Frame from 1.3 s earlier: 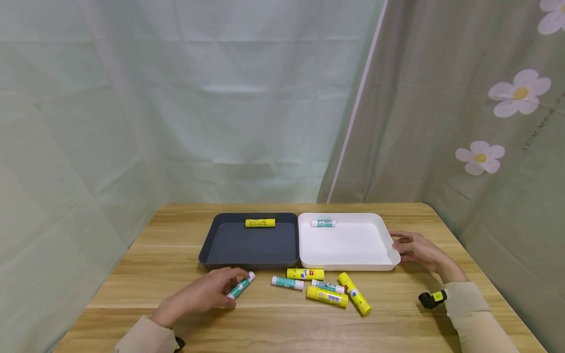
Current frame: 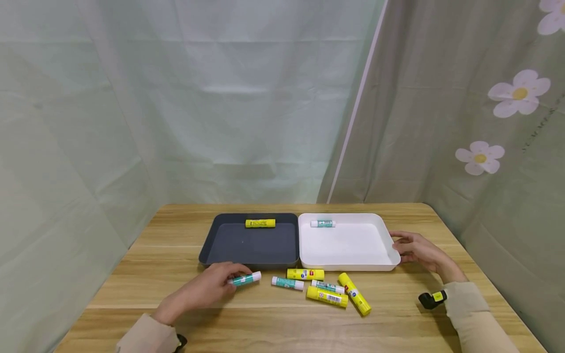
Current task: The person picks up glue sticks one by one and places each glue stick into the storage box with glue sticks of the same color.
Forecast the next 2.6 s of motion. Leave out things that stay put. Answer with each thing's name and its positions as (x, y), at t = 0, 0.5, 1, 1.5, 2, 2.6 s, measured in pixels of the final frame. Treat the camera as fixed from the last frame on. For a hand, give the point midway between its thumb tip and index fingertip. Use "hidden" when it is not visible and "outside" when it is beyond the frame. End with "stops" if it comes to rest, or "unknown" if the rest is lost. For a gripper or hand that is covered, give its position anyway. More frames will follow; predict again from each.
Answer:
green and white glue stick: (245, 279) (256, 267) (267, 259) (276, 249) (288, 241) (299, 236)
left hand: (234, 281) (245, 268) (256, 261) (265, 251) (277, 244) (288, 238)

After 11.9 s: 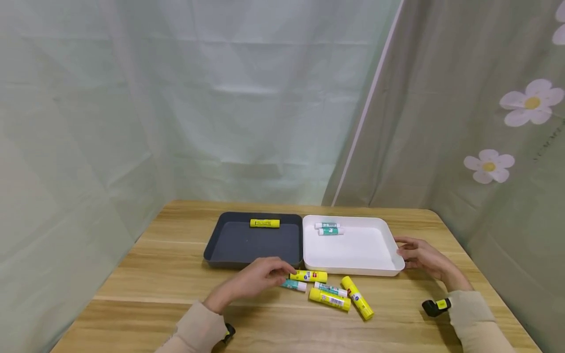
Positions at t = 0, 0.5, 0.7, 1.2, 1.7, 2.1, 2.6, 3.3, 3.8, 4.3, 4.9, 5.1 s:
green and white glue stick: (291, 284) (291, 285) (291, 288) (289, 290) (289, 289) (288, 292) (289, 290) (292, 282) (293, 280) (296, 276) (302, 267) (306, 263)
left hand: (281, 279) (279, 286) (279, 290) (278, 294) (279, 294) (279, 295) (279, 293) (281, 284) (284, 281) (287, 277) (293, 268) (295, 264)

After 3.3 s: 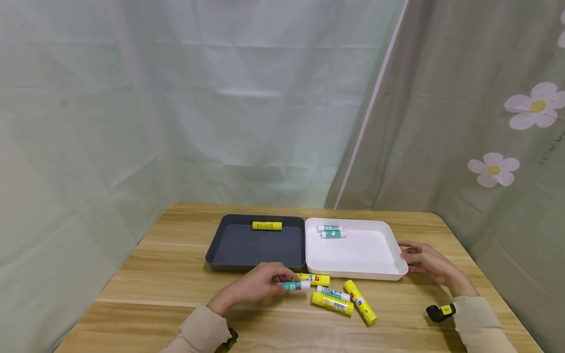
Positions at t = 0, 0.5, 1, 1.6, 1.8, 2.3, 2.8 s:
green and white glue stick: (294, 285) (295, 283) (299, 280) (305, 270) (308, 266) (315, 255) (321, 248)
left hand: (283, 287) (286, 284) (289, 280) (295, 271) (298, 267) (304, 256) (310, 250)

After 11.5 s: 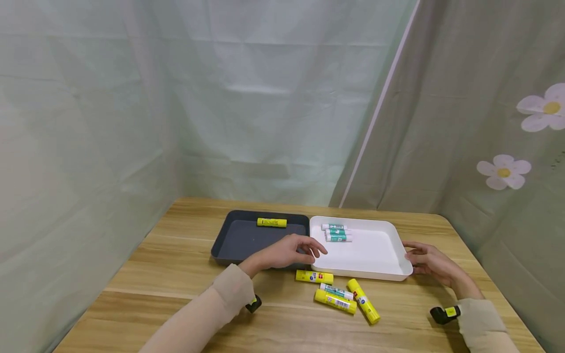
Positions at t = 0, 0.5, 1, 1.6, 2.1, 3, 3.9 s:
left hand: (311, 259) (312, 275) (316, 292) (320, 298) (317, 302) stops

